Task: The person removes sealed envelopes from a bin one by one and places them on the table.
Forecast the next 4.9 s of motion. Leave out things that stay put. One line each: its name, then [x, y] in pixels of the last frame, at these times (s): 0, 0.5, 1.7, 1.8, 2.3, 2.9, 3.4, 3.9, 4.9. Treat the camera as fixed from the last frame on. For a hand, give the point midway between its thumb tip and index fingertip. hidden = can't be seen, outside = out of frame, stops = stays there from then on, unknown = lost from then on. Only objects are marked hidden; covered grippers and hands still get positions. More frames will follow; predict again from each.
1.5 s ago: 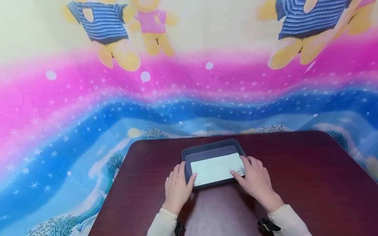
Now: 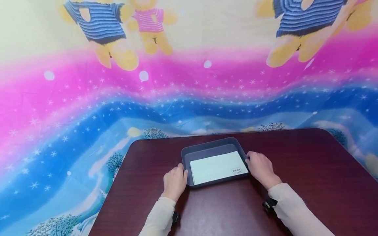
dark gray plastic bin: [214, 162] [215, 162] [218, 165] stops
left hand: [186, 172] [186, 172] [187, 174] [187, 174] [188, 174] [188, 174] [188, 171] [190, 165] [199, 164]
right hand: [248, 159] [250, 162] [256, 171] [257, 171] [259, 174] [260, 176] [257, 171] [255, 164] [242, 164]

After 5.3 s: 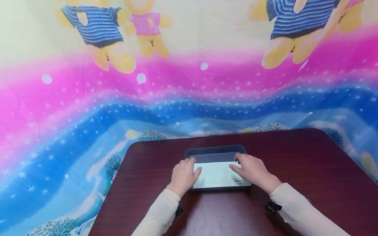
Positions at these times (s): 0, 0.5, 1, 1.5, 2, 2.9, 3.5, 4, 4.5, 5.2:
pale green envelope: [219, 174] [219, 174] [219, 174] [219, 174] [219, 174] [219, 174] [219, 173] [219, 172] [221, 167] [225, 162]
right hand: [235, 166] [230, 167] [226, 166] [226, 169] [226, 172] [226, 171] [226, 164] [226, 161] [228, 156] [233, 152]

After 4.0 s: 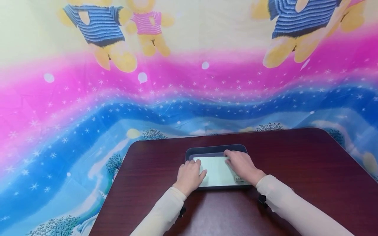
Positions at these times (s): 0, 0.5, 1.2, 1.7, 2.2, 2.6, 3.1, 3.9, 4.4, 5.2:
pale green envelope: [220, 171] [222, 166] [225, 161] [229, 158] [234, 156] [239, 155] [246, 157] [257, 153] [266, 153] [280, 157]
left hand: [205, 169] [205, 168] [206, 165] [209, 164] [212, 163] [215, 161] [220, 163] [225, 164] [231, 163] [240, 166]
right hand: [227, 160] [228, 155] [234, 151] [239, 149] [246, 147] [253, 148] [262, 150] [274, 146] [283, 146] [297, 150]

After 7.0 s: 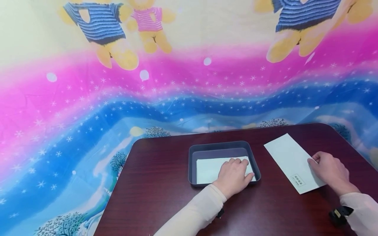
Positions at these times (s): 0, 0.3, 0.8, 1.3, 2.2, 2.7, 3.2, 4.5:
left hand: [252, 170] [251, 170] [252, 170] [252, 171] [245, 170] [242, 169] [237, 167] [228, 165]
right hand: [317, 161] [317, 167] [316, 170] [315, 166] [298, 157] [290, 158] [282, 161] [263, 166]

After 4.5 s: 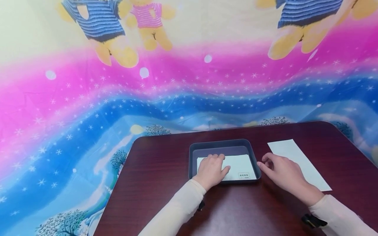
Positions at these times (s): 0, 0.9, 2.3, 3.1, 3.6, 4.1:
left hand: [229, 164] [218, 164] [212, 169] [213, 161] [212, 157] [210, 155]
right hand: [263, 164] [249, 167] [241, 169] [239, 170] stops

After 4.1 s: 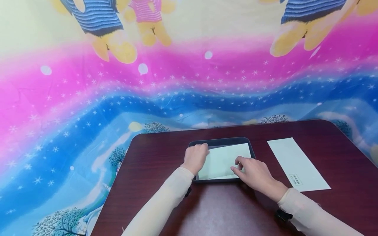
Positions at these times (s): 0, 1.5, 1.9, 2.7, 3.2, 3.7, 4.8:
pale green envelope: [224, 161] [209, 150] [207, 147] [202, 142] [197, 142] [190, 141] [175, 149]
left hand: [210, 153] [200, 146] [198, 145] [190, 141] [185, 141] [178, 142] [164, 150]
right hand: [236, 169] [225, 164] [223, 163] [222, 162] [220, 161] [218, 161] [214, 163]

